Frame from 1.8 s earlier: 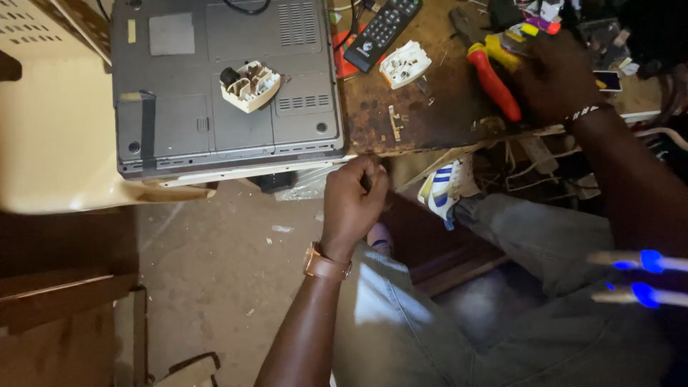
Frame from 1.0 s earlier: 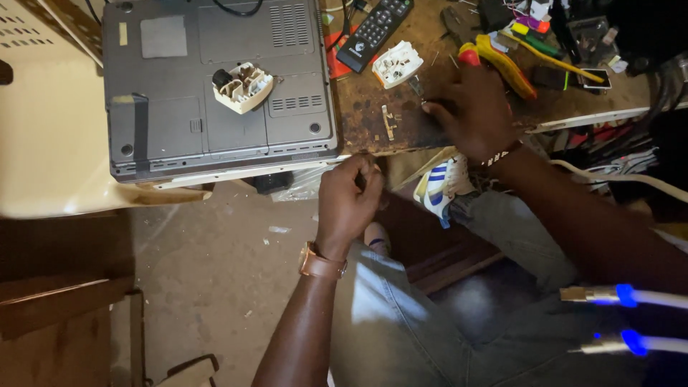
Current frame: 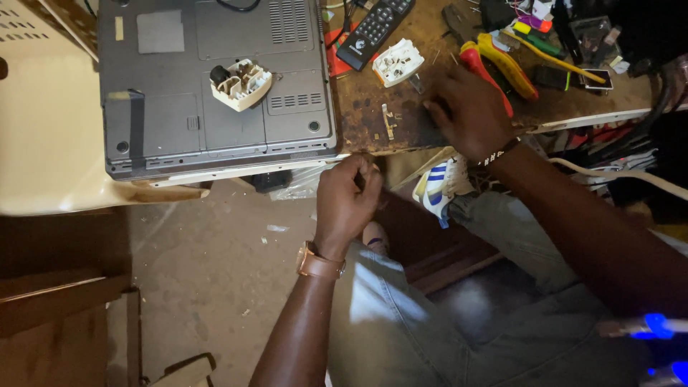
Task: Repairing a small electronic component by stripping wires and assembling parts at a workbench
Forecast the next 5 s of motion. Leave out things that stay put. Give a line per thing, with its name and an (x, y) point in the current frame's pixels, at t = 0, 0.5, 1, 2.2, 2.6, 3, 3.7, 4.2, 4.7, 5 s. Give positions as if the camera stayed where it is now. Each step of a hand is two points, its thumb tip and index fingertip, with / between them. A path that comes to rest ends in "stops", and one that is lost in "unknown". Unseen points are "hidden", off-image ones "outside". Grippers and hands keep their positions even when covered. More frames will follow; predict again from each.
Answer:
left hand: (373, 174)/(366, 184) (372, 172)/(372, 182) (371, 172)/(367, 182) (377, 166)/(372, 175) (403, 175)/(411, 178) (399, 178)/(404, 178) (397, 179)/(406, 179) (397, 175)/(399, 187) stops
right hand: (427, 104)/(431, 100) (471, 55)/(484, 43) (361, 86)/(362, 88) (397, 112)/(401, 115) (414, 182)/(404, 167) (436, 153)/(417, 150) (415, 179)/(418, 174) (409, 195)/(405, 167) (418, 183)/(417, 166) (419, 197)/(411, 169)

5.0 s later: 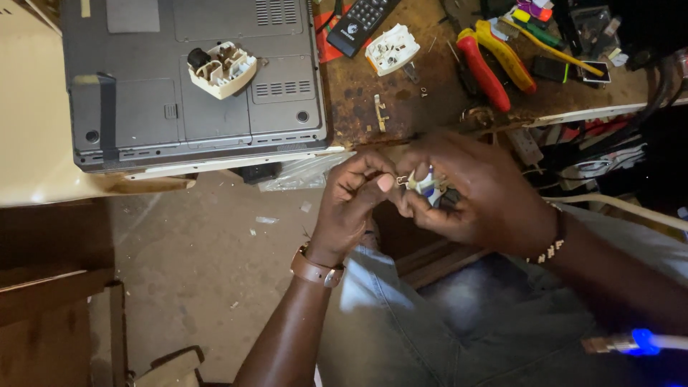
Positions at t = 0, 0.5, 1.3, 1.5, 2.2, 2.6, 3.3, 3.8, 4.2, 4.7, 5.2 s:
brass contact strip: (380, 113) (380, 113) (380, 113) (382, 120) (412, 125) (430, 139) (427, 147) (428, 148) (426, 150) (415, 157) (413, 162)
small brass terminal clip: (403, 181) (414, 160) (427, 144) (430, 140) (437, 136) (435, 135) (430, 143) (430, 144) (432, 146) (422, 154) hidden
left hand: (392, 177)/(393, 185) (385, 159)/(398, 169) (377, 160)/(388, 135) (386, 155)/(392, 131) (403, 151)/(411, 153) (413, 163)/(415, 158) (415, 165)/(415, 165) (417, 165)/(414, 163) (415, 168)/(413, 163) (407, 157)/(401, 140) (404, 157)/(399, 142)
right hand: (410, 199)/(401, 170) (422, 158)/(436, 169) (440, 146)/(436, 133) (438, 152)/(434, 136) (447, 142)/(439, 127) (442, 137)/(435, 126) (435, 145)/(430, 137) (439, 146)/(429, 139) (436, 151)/(428, 143) (429, 161)/(420, 149) (429, 159)/(414, 146)

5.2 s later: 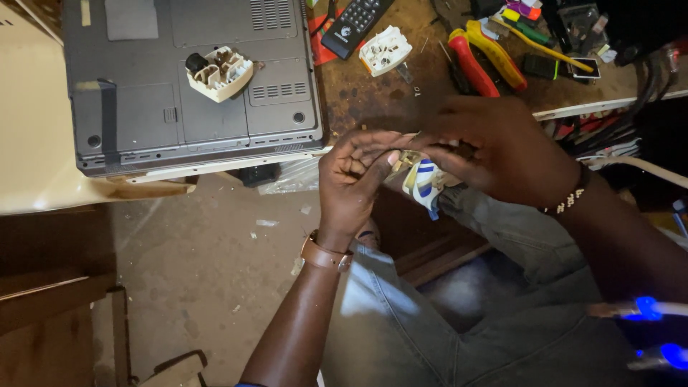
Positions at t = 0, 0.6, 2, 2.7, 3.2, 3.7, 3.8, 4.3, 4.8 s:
brass contact strip: (405, 158) (410, 160) (410, 159) (411, 158) (426, 151) (453, 125) (453, 131) (457, 118) (520, 78)
left hand: (398, 155)/(392, 140) (399, 158)/(386, 154) (400, 157)/(388, 155) (397, 158)/(384, 144) (385, 147)/(389, 136) (362, 142)/(348, 123) (369, 142)/(367, 109) (365, 140)/(364, 132) (365, 131)/(368, 128)
right hand: (422, 156)/(407, 144) (416, 159)/(402, 144) (417, 163)/(420, 153) (417, 162)/(412, 149) (430, 141)/(424, 141) (462, 124)/(466, 138) (455, 130)/(463, 141) (457, 115)/(449, 114) (526, 67)/(535, 85)

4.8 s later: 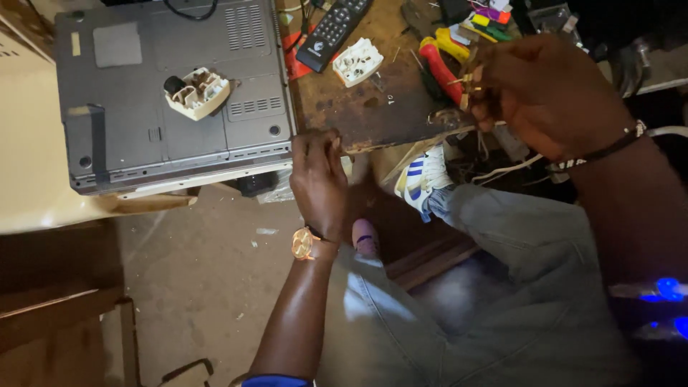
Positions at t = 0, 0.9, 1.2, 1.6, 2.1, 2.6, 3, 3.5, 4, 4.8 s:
brass contact strip: (468, 84) (498, 70) (514, 57) (524, 50) (572, 19) (546, 36) (432, 160) (400, 176) (392, 179) (342, 167)
small thin screwdriver: hidden hidden hidden hidden hidden hidden (414, 164) (383, 181) (385, 184) hidden
left hand: (332, 140)/(336, 137) (335, 140)/(334, 140) (331, 140)/(321, 118) (386, 97)/(360, 68) (364, 80)/(369, 32) (389, 26)/(388, 12) (400, 166)/(403, 158) (381, 185)/(383, 172) (387, 188)/(385, 176) (348, 179)/(348, 165)
right hand: (473, 73)/(481, 90) (507, 51)/(501, 70) (528, 30)/(530, 59) (533, 36)/(536, 47) (580, 15)/(586, 31) (553, 29)/(551, 44) (431, 151)/(431, 168) (399, 174)/(398, 180) (392, 187)/(404, 184) (353, 179)/(357, 166)

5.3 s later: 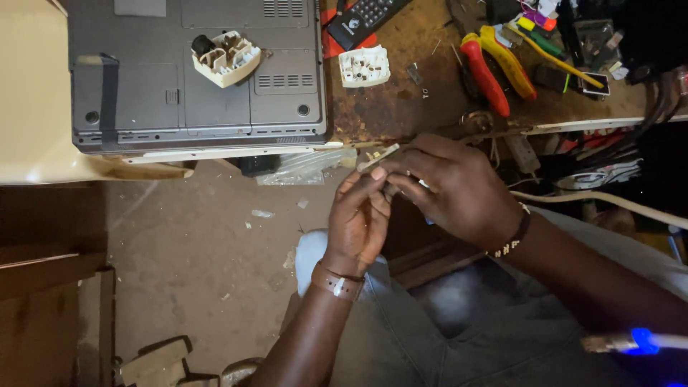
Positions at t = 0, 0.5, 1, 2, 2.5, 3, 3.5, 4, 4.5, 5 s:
brass contact strip: (377, 158) (387, 169) (397, 181) (382, 181) (384, 182) stops
small thin screwdriver: hidden hidden hidden (413, 166) (410, 166) (412, 167) (409, 170) (416, 170) (423, 170) (429, 173)
left hand: (381, 172)/(383, 168) (382, 172)/(392, 189) (403, 181)/(403, 152) (393, 177)/(390, 182) (397, 178)/(393, 183) (395, 179)/(390, 186) (398, 179)/(395, 187) (396, 178)/(393, 185) (399, 178)/(395, 185) (399, 181)/(399, 185)
right hand: (391, 179)/(381, 165) (408, 160)/(413, 157) (402, 179)/(405, 176) (422, 168)/(411, 159) (414, 165)/(400, 160) (408, 169)/(404, 166) (417, 163)/(398, 158) (410, 175)/(417, 171) (418, 185)/(418, 169) (423, 190)/(414, 178)

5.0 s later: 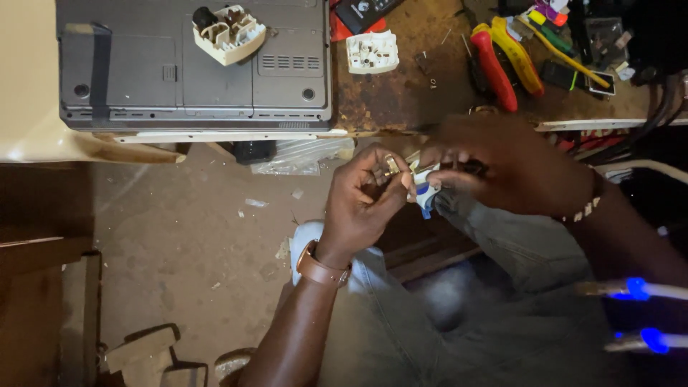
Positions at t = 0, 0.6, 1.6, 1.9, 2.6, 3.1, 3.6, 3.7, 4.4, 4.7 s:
brass contact strip: (397, 170) (397, 170) (398, 172) (400, 172) (401, 173) (406, 171) (403, 172) (402, 170) (407, 173) (409, 178)
left hand: (408, 174)/(408, 177) (414, 173)/(408, 181) (413, 177)/(410, 183) (414, 180)/(409, 178) (418, 177)/(411, 182) (414, 180)/(414, 178) (411, 179)/(419, 190) (411, 176)/(416, 187) (416, 181)/(407, 196) (420, 186)/(419, 191)
right hand: (430, 184)/(423, 171) (433, 188)/(419, 169) (432, 182)/(436, 170) (431, 201)/(418, 165) (432, 175)/(444, 179) (438, 177)/(439, 169) (438, 180)/(432, 172) (436, 179)/(436, 170) (430, 183)/(425, 179) (433, 174)/(448, 190)

